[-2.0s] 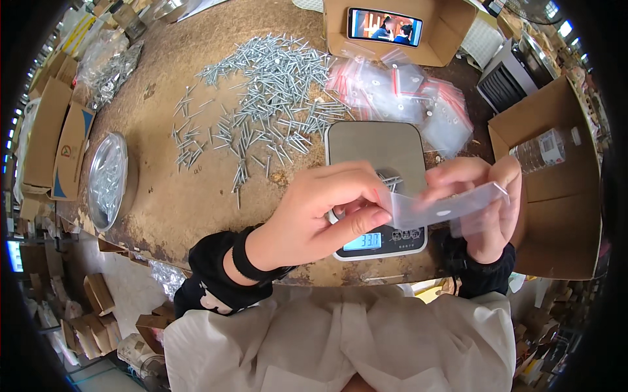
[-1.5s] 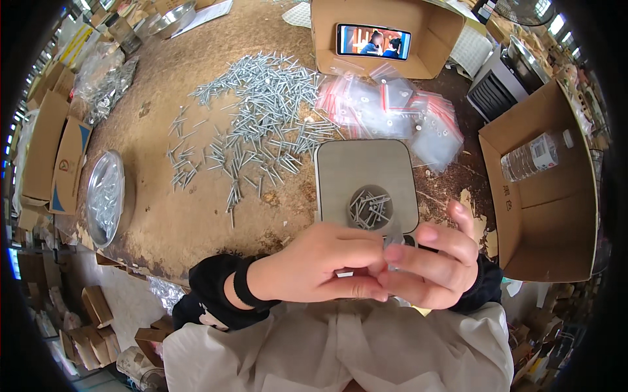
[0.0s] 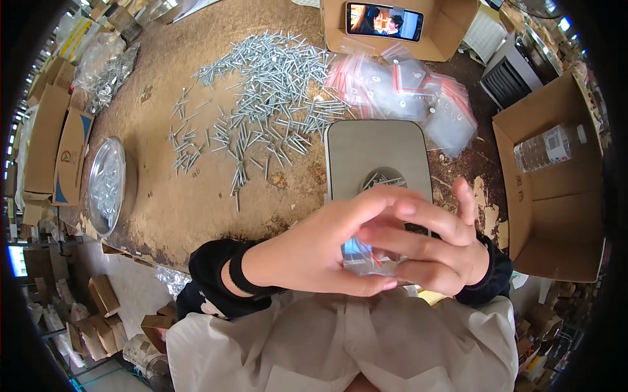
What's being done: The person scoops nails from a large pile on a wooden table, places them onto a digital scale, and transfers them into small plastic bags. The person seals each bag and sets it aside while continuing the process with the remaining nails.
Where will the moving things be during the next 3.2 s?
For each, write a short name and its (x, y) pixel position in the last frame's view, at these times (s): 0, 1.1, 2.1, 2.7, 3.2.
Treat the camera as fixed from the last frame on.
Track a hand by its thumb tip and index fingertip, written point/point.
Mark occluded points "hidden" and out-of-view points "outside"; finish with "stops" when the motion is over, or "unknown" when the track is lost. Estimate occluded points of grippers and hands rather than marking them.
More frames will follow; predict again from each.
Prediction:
small translucent plastic cup: (384, 183) (417, 232) (434, 219) (395, 176) (395, 176)
small clear zip bag: (366, 257) (384, 229) (378, 214) (350, 196) (394, 239)
handful of silver nails: (384, 182) (397, 225) (380, 212) (348, 200) hidden
left hand: (389, 288)/(419, 202) (407, 256)/(413, 205) (405, 242)/(401, 213) (361, 215)/(374, 108) (392, 248)/(412, 215)
right hand: (395, 256)/(408, 262) (405, 257)/(400, 168) (477, 221)/(406, 153) (395, 210)/(397, 148) (417, 246)/(424, 232)

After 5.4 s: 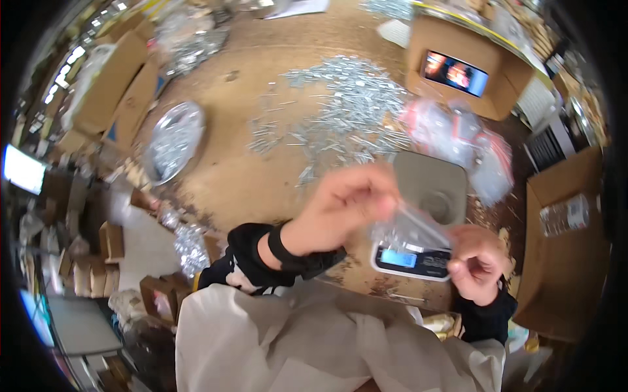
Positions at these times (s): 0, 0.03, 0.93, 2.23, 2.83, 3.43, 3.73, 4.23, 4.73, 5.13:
small clear zip bag: (410, 230) (400, 214) (174, 142) hidden hidden hidden hidden hidden hidden hidden
handful of silver nails: (402, 238) (395, 222) (175, 144) hidden hidden hidden hidden hidden hidden hidden
handful of silver nails: hidden hidden hidden hidden (333, 126) (323, 115) (401, 163) (427, 213) stops
left hand: (385, 202)/(389, 203) (371, 185)/(375, 185) (275, 125)/(245, 109) (351, 134)/(346, 106) (337, 144)/(334, 114) (330, 121)/(326, 106) (400, 178)/(408, 151) (418, 202)/(425, 189) (385, 158)/(383, 150) (393, 194)/(395, 180)
right hand: (444, 263)/(455, 262) (447, 260)/(458, 259) (426, 258)/(441, 262) (431, 251)/(445, 255) (459, 199)/(464, 181) (442, 214)/(453, 174) (420, 232)/(431, 174) (418, 240)/(433, 173) (490, 188)/(498, 183) (490, 185)/(496, 184)

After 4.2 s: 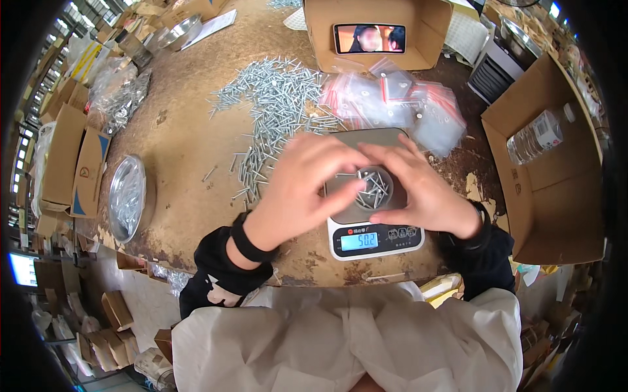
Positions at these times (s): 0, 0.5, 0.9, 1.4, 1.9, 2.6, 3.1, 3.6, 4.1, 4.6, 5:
small clear zip bag: hidden (432, 127) (432, 127) (429, 130) (434, 127) (434, 122) (400, 200) (400, 197) (380, 231) (357, 249) (325, 191)
left hand: (355, 181)/(358, 166) (310, 148)/(306, 141) (333, 180)/(330, 166) (357, 177)/(352, 164) (267, 153)/(260, 147) (365, 191)/(370, 153) (363, 214)/(361, 203) (361, 216)/(355, 206) (382, 268)/(364, 255) (356, 243)/(357, 226) (356, 225)/(353, 179)
right hand: (376, 217)/(366, 146) (445, 138)/(452, 130) (444, 135)/(450, 132) (442, 136)/(448, 133) (446, 125)/(451, 125) (443, 112)/(449, 117) (418, 207)/(419, 206) (427, 187)/(419, 191) (390, 252)/(385, 239) (385, 264)/(393, 271) (389, 220)/(385, 169)

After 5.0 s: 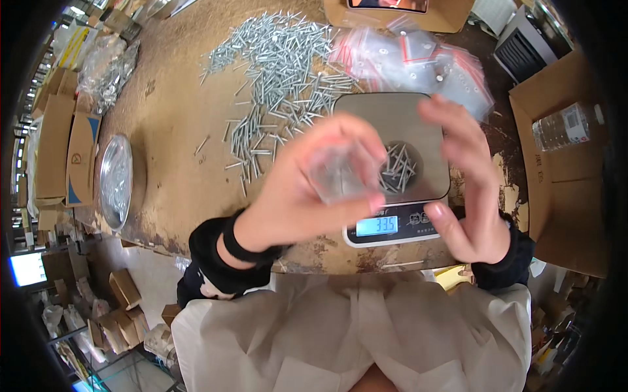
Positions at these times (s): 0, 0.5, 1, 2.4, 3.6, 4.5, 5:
small translucent plastic cup: (396, 167) (400, 185) (434, 236) (409, 170) stops
small clear zip bag: (341, 171) (355, 182) (400, 238) (420, 234) (395, 239) (116, 173) (110, 185)
handful of silver nails: (395, 169) (397, 187) (410, 228) hidden hidden (116, 177) (111, 189)
left hand: (379, 217)/(377, 158) (358, 182)/(370, 155) (415, 265)/(426, 215) (394, 225)/(401, 222) (366, 229)/(363, 229) (131, 170)/(129, 178) (271, 149)/(237, 115)
right hand: (419, 212)/(423, 150) (400, 213)/(407, 107) (420, 280)/(415, 145) (437, 239)/(439, 234) (415, 247)/(427, 241) (413, 223)/(429, 229) (430, 184)/(441, 185)

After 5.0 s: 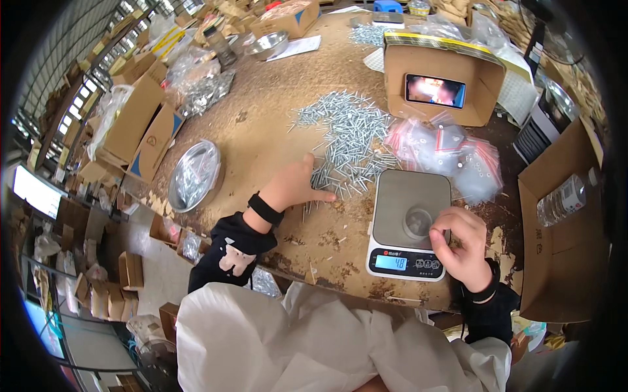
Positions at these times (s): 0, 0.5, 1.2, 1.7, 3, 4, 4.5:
small clear zip bag: hidden hidden hidden hidden (474, 180) (437, 238) (424, 223)
handful of silver nails: hidden (330, 168) (432, 220) (418, 218) stops
left hand: (330, 195)/(311, 163) (333, 172)/(331, 159) (425, 226)/(433, 208) (372, 159)/(368, 147) (365, 156)/(366, 149) (404, 264)/(429, 209) (398, 230)/(396, 219)
right hand: (433, 231)/(439, 232) (433, 229)/(440, 232) (418, 243)/(422, 203) (434, 224)/(444, 179) (484, 179)/(487, 180) (457, 228)/(458, 220) (470, 221)/(468, 212)

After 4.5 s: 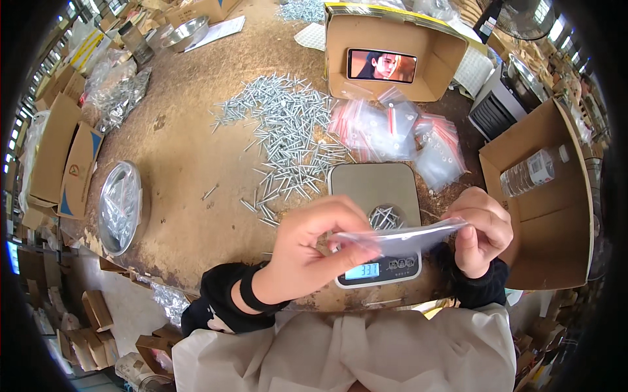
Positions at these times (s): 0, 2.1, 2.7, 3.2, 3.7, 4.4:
small translucent plastic cup: (386, 220) (386, 220) (386, 220) (386, 220) (409, 244) (434, 219)
small clear zip bag: (402, 238) (391, 285) (366, 271) (331, 212) (380, 238) (387, 245)
handful of silver nails: (385, 219) (385, 219) (385, 219) (385, 219) (406, 237) (385, 248)
left hand: (372, 253)/(368, 241) (374, 294)/(369, 288) (389, 286)/(400, 253) (351, 212)/(345, 188) (391, 253)/(392, 229) (398, 268)/(404, 245)
right hand: (453, 226)/(450, 216) (395, 303)/(397, 297) (386, 300)/(394, 294) (397, 243)/(397, 185) (390, 268)/(405, 192) (459, 223)/(419, 174)

